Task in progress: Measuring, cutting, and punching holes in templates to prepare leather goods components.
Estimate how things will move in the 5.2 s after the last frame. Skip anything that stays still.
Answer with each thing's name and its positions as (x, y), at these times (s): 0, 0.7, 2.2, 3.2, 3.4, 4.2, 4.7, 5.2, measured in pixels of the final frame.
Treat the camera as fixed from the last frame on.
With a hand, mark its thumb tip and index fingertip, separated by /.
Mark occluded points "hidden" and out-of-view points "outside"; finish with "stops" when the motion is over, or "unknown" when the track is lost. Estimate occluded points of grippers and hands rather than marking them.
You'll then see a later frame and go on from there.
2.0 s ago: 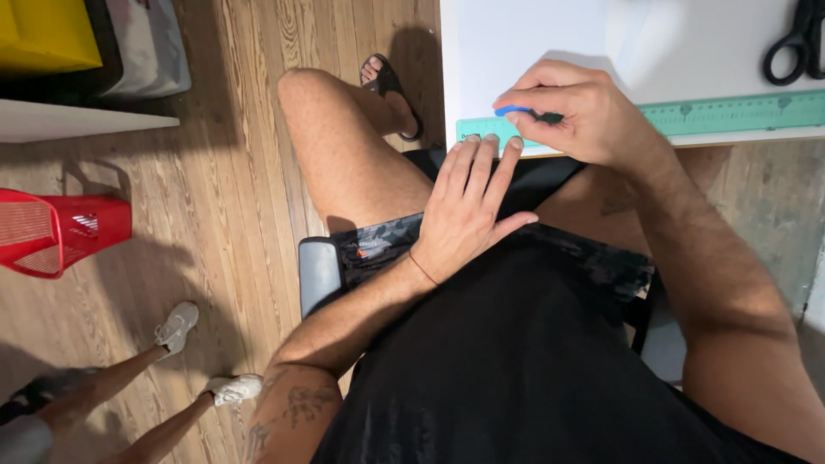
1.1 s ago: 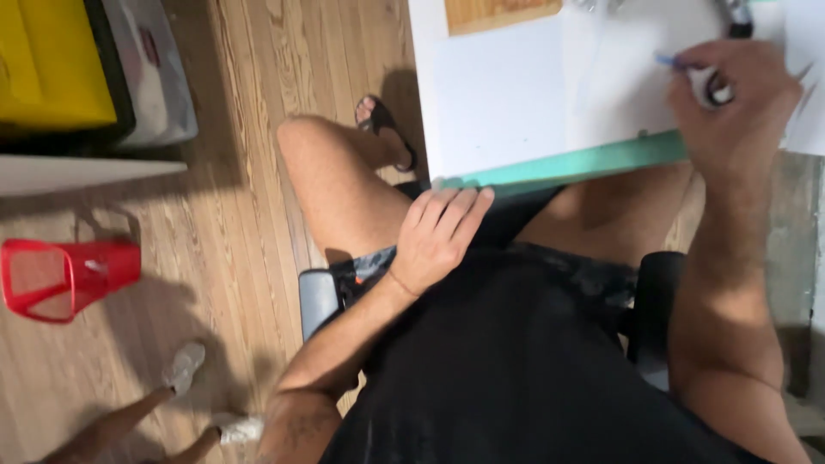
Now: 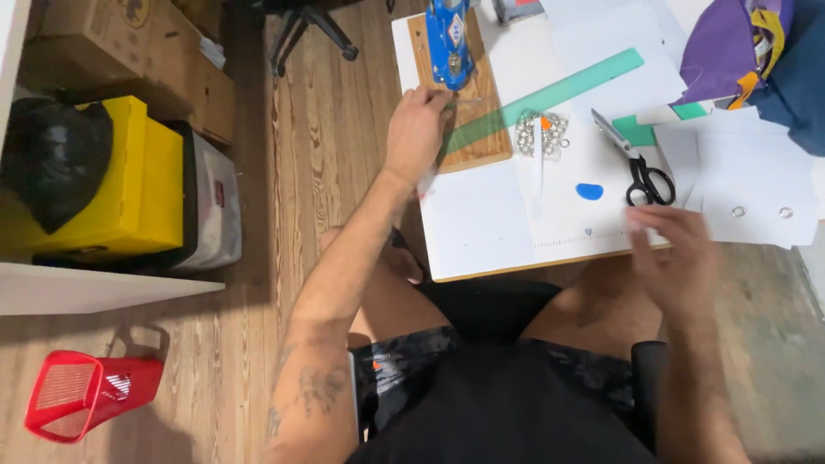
white square template sheet: (477, 219) (477, 219) (449, 222) (573, 204) (518, 200) (408, 209) (401, 199) (409, 197)
green-handled seam ripper: hidden (491, 211) (604, 235) (636, 251) (588, 232) (462, 227) (445, 227) (450, 228)
left hand: (448, 114)/(450, 97) (486, 221)/(489, 235) (443, 255)/(431, 252) (547, 231)/(566, 223) (497, 236)/(516, 228) (391, 260)/(405, 243) (386, 253)/(401, 235) (396, 250)/(410, 233)
right hand: (632, 225)/(631, 213) (511, 178)/(500, 176) (597, 234)/(602, 227) (633, 252)/(610, 245) (584, 234)/(567, 228) (456, 226)/(452, 228) (448, 221)/(431, 224) (449, 224)/(433, 220)

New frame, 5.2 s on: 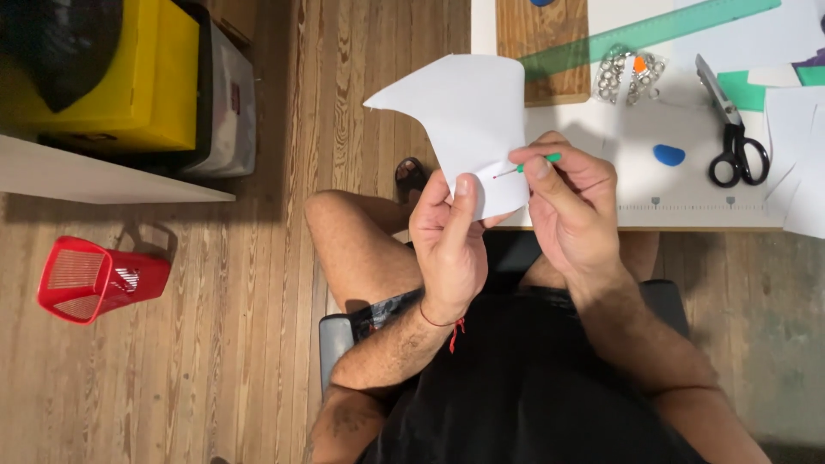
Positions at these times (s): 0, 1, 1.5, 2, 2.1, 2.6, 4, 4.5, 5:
white square template sheet: (470, 125) (629, 222) (522, 183) (544, 170) (582, 184) (582, 184) (582, 184) (487, 145) (449, 202)
green-handled seam ripper: (530, 165) (747, 214) (686, 199) (628, 185) (676, 265) outside outside (579, 181) (484, 248)
small yellow-handled tool: (493, 79) (493, 79) (493, 79) (490, 140) (556, 190) outside hidden hidden hidden
left hand: (461, 180)/(477, 164) (531, 158)/(524, 145) (494, 103)/(491, 78) (495, 145)/(487, 142) (554, 193)/(551, 187) (625, 343)/(663, 326) (560, 206)/(525, 203) (463, 186)/(457, 184) (415, 246)/(408, 217)
right hand: (530, 159)/(510, 153) (686, 218)/(723, 199) (562, 159)/(547, 146) (579, 182)/(601, 157) (589, 204)/(598, 186) outside outside (579, 194)/(575, 178) (472, 237)/(482, 236)

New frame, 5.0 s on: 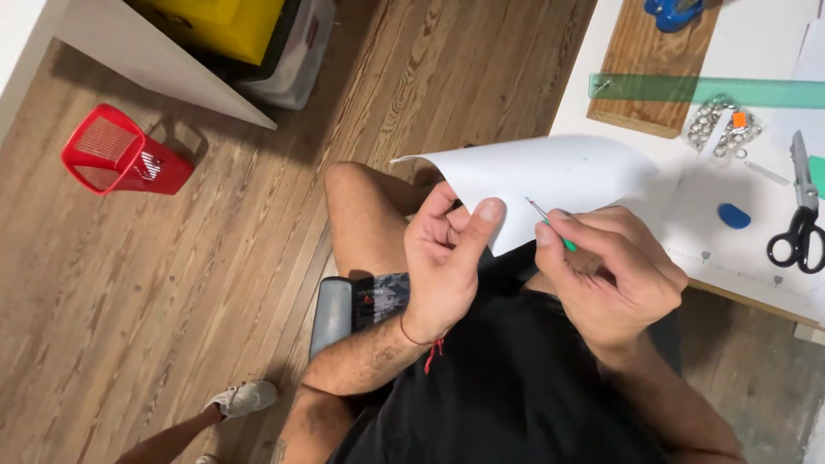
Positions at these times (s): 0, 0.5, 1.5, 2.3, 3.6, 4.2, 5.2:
white square template sheet: (528, 180) (540, 195) (535, 202) (534, 201) (539, 202) (629, 225) (653, 216)
green-handled seam ripper: (554, 228) (562, 254) (555, 253) (543, 245) (546, 238) (768, 285) (686, 243)
left hand: (488, 207)/(487, 180) (493, 233)/(486, 200) (520, 237)/(499, 208) (522, 239)/(500, 211) (529, 238)/(514, 211) (624, 224)/(636, 194) (671, 247)/(694, 186)
right hand: (545, 215)/(558, 216) (555, 236)/(562, 243) (545, 242)/(556, 242) (540, 244)/(553, 247) (546, 237)/(556, 243) (704, 271)/(718, 268) (696, 228)/(683, 238)

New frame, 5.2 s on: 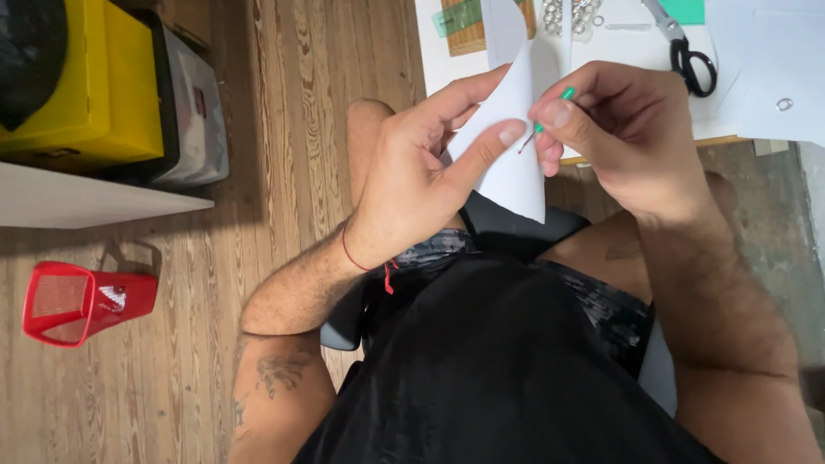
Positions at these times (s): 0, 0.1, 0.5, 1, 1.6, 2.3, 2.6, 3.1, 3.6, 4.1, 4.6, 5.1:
white square template sheet: (505, 113) (499, 116) (480, 119) (478, 126) (481, 126) (469, 138) (465, 126) (448, 137) (449, 141) stops
green-handled seam ripper: (544, 122) (545, 112) (528, 122) (531, 121) (533, 126) (607, 81) (558, 122) (505, 142) (495, 164) (494, 169) (494, 169) (487, 168)
left hand: (519, 133)/(513, 69) (519, 161)/(505, 66) (501, 157)/(481, 81) (501, 160)/(482, 84) (506, 160)/(482, 87) (439, 147)/(434, 119) (448, 157)/(435, 156) (474, 178)/(460, 180) (470, 178)/(465, 176) stops
right hand: (542, 105)/(542, 120) (542, 98)/(542, 113) (524, 109)/(523, 118) (521, 117)/(522, 120) (519, 124)/(521, 121) (614, 90)/(619, 81) (549, 129)/(550, 115) (499, 145)/(495, 136) (488, 172)/(492, 161) (492, 174)/(495, 169) (493, 173)/(495, 169) (486, 173)/(489, 167)

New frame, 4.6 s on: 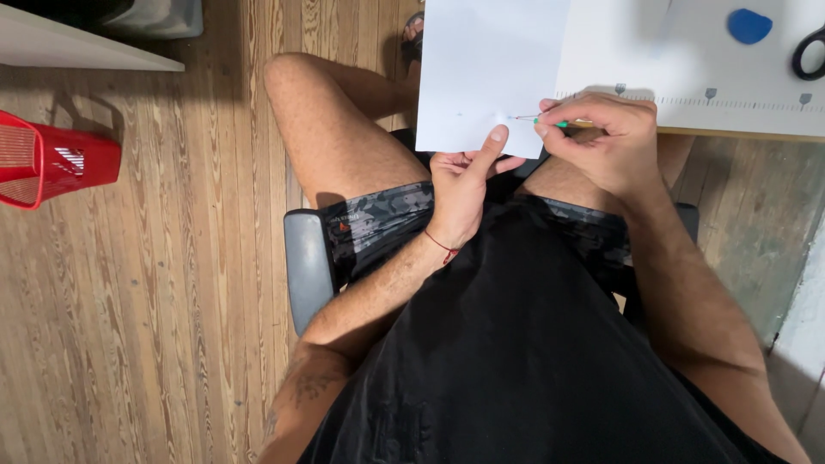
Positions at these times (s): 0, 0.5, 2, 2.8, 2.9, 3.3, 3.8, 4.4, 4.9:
white square template sheet: (491, 73) (491, 76) (490, 69) (494, 82) (493, 80) (490, 82) (491, 81) (510, 83) (511, 86)
green-handled seam ripper: (541, 121) (535, 119) (525, 117) (525, 138) (524, 138) (525, 137) (523, 135) (521, 145) (519, 144)
left hand: (505, 127)/(504, 124) (503, 131)/(507, 116) (503, 126)/(500, 118) (518, 120)/(515, 118) (518, 121)/(516, 118) (520, 122)/(514, 114) (519, 120)/(512, 112) (514, 99)/(504, 96) (519, 97)/(504, 97)
right hand: (539, 125)/(544, 122) (531, 125)/(537, 119) (524, 126)/(526, 120) (521, 149)/(525, 137) (522, 150)/(526, 139) (522, 147)/(527, 137) (520, 144)/(524, 135) (513, 149)/(519, 141) (508, 146)/(515, 138)

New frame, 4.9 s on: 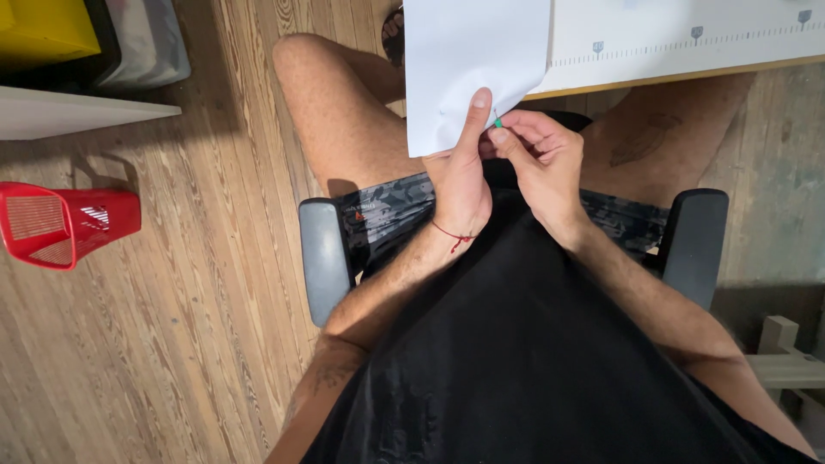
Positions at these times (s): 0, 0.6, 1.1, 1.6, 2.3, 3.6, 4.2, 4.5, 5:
white square template sheet: (474, 67) (477, 72) (474, 76) (458, 71) (435, 35) (431, 58) (430, 64) (433, 63) (437, 64)
green-handled seam ripper: (499, 124) (499, 122) (496, 125) (498, 131) (480, 39) (476, 70) (480, 64) (482, 61) (486, 57)
left hand: (484, 78)/(470, 80) (490, 84)/(476, 85) (484, 105)/(461, 86) (469, 103)/(448, 79) (459, 95)/(452, 87) (451, 101)/(445, 95) (461, 95)/(446, 111) (468, 98)/(461, 97) (474, 103)/(467, 108)
right hand: (488, 128)/(494, 118) (487, 126)/(491, 115) (490, 133)/(495, 122) (496, 141)/(499, 132) (484, 25)/(476, 37) (476, 58)/(473, 64) (480, 45)/(475, 59) (476, 46)/(478, 68) (480, 39)/(477, 63)

